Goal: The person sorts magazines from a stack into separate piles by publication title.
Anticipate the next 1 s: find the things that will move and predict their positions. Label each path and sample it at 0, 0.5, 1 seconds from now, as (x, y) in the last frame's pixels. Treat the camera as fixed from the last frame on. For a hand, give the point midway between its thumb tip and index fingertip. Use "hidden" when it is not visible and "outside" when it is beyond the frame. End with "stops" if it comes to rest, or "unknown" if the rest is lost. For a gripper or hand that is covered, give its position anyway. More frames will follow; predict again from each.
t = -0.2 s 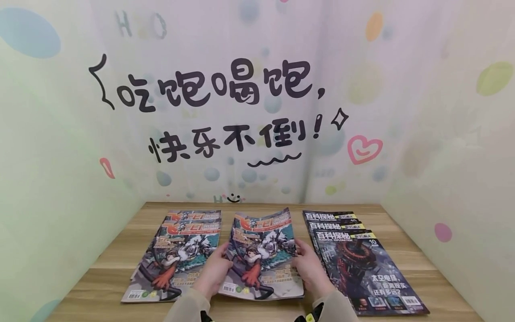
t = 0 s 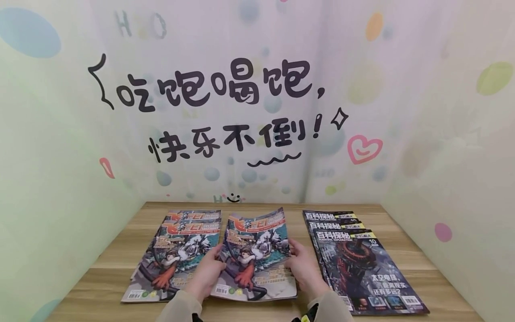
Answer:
comic magazine with orange title: (255, 255) (239, 255) (218, 260)
left hand: (222, 253) (204, 254) (184, 258)
right hand: (287, 251) (271, 252) (252, 254)

